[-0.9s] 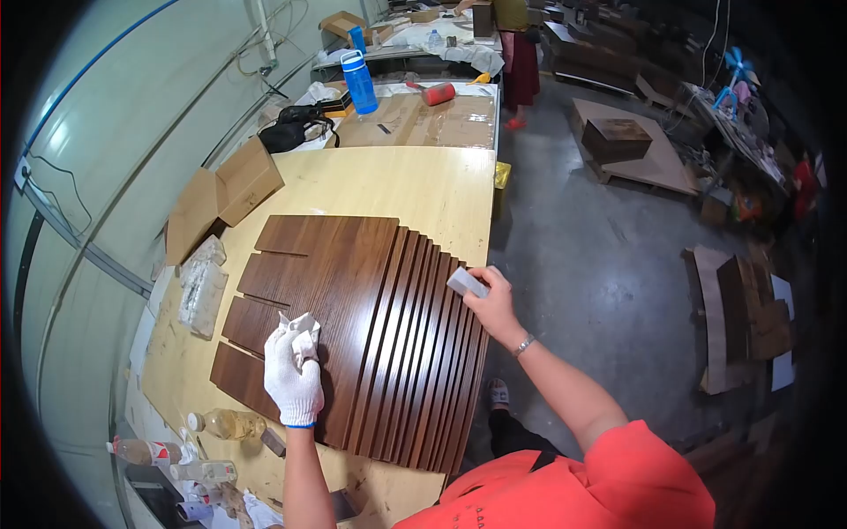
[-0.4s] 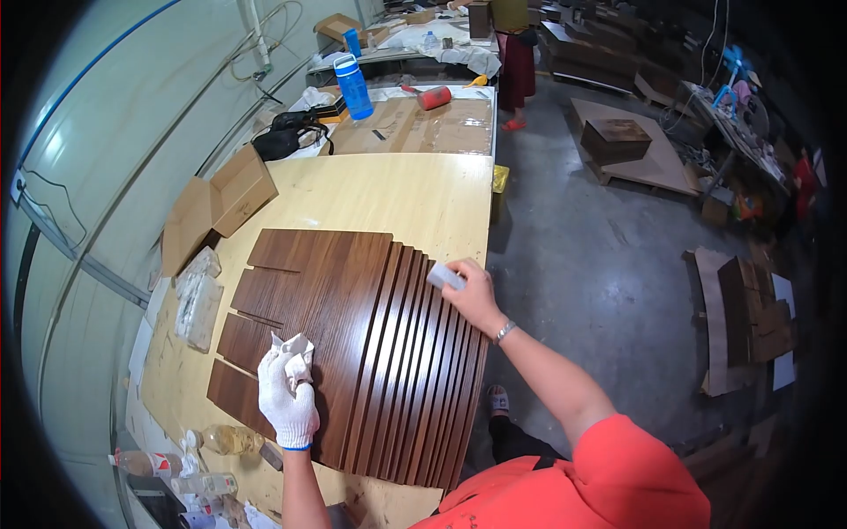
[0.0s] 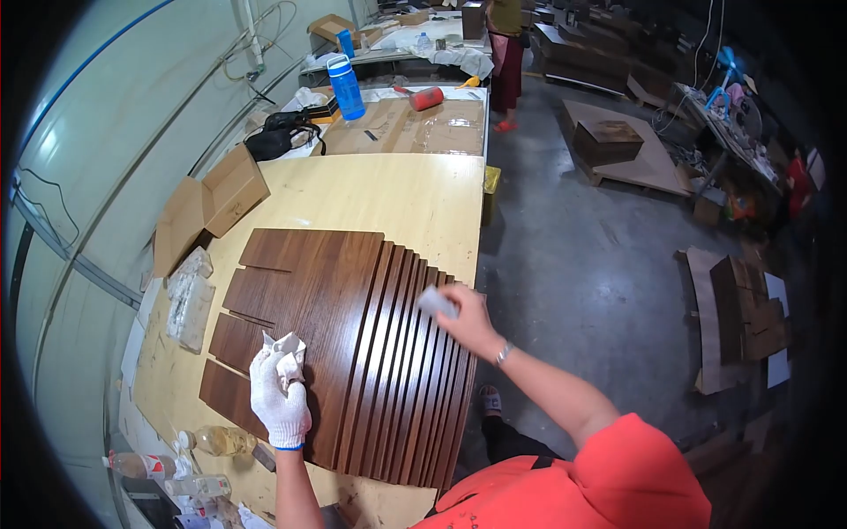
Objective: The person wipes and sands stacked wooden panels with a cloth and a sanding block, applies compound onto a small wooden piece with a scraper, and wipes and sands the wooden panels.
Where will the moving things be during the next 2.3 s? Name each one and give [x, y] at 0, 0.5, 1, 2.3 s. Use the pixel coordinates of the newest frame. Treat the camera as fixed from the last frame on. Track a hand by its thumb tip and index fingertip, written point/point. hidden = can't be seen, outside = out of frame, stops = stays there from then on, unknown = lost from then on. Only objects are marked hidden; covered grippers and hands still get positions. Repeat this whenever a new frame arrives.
grey sanding block: [437, 303] [454, 308] [452, 299] [388, 453]
right hand: [438, 312]/[440, 299] [455, 316]/[454, 302] [451, 306]/[455, 292] [394, 461]/[389, 447]

